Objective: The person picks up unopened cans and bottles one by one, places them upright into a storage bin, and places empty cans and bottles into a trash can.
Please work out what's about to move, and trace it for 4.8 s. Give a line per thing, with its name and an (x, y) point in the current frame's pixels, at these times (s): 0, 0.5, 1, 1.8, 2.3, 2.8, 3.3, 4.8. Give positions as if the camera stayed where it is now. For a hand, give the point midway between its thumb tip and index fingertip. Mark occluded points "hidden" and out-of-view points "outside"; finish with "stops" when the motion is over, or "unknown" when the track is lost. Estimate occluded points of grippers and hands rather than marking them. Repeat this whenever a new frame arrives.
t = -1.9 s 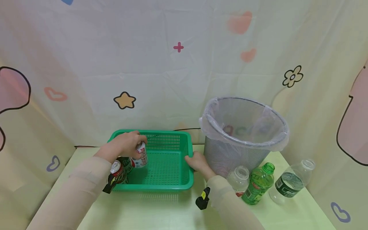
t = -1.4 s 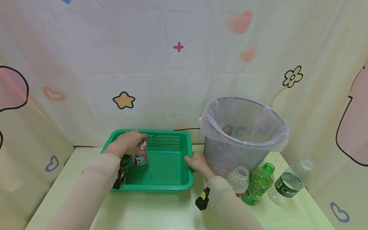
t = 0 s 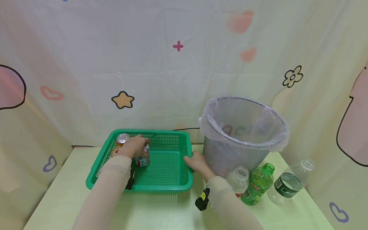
white drink can: (143, 156) (143, 153) (144, 152) (145, 150) (145, 150) (145, 150) (145, 151) (142, 147)
left hand: (152, 148) (151, 146) (152, 145) (152, 142) (152, 143) (153, 140) (153, 140) (165, 150)

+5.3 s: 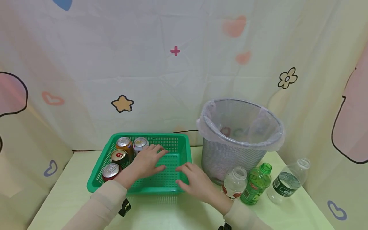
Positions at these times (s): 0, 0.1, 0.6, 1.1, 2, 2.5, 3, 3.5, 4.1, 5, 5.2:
left hand: (170, 157) (171, 157) (179, 156) (188, 147) (198, 123) (202, 119) (203, 114) (204, 112) (206, 114) stops
right hand: (178, 172) (178, 174) (183, 185) (196, 183) (216, 174) (231, 167) (244, 164) (250, 167) (247, 172) (238, 175) (237, 174)

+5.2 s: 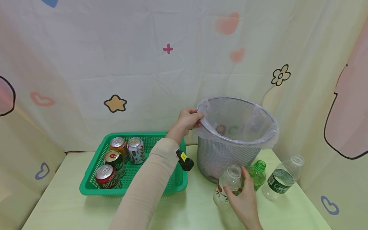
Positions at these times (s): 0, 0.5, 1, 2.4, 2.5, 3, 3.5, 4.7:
clear bottle with red and white label: (228, 185) (228, 183) (228, 184) (231, 185) (231, 183) (236, 175) (241, 167) (247, 131)
right hand: (232, 172) (229, 172) (228, 173) (228, 175) (229, 173) (233, 164) (238, 154) (245, 119)

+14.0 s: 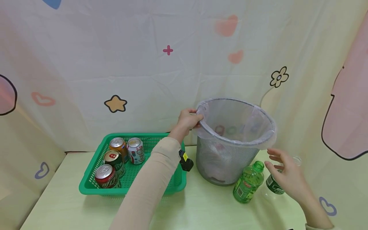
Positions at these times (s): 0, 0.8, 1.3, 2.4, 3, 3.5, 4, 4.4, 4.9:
right hand: (262, 153) (257, 161) (256, 165) (253, 168) (251, 170) (248, 169) (250, 169) (252, 169) (256, 170)

